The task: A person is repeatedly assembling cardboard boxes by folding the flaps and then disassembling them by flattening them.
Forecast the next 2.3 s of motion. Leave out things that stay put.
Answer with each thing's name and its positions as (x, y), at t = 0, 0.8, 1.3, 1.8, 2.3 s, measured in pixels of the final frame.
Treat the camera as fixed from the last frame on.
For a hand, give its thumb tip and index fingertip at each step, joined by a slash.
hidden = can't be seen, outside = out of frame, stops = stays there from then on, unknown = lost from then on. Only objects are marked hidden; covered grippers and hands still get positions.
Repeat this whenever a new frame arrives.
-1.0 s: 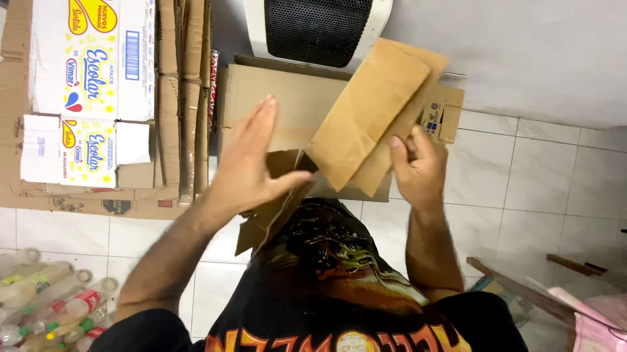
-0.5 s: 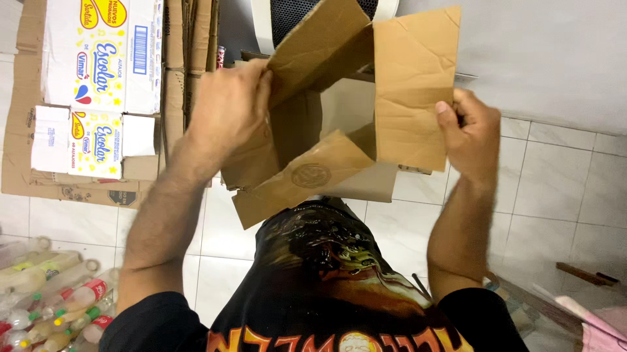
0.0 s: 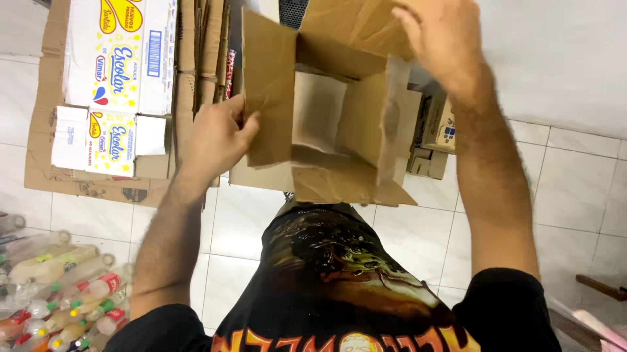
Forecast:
brown cardboard box with open flaps: (335, 112) (340, 134) (346, 129) (346, 127) (344, 123)
left hand: (255, 116)/(257, 119) (290, 153)/(286, 109) (343, 221)/(339, 176) (327, 186)/(331, 180) (332, 136)/(324, 106)
right hand: (397, 11)/(405, 11) (330, 141)/(352, 79) (365, 117)/(377, 66) (395, 115)/(400, 70) (412, 94)/(400, 71)

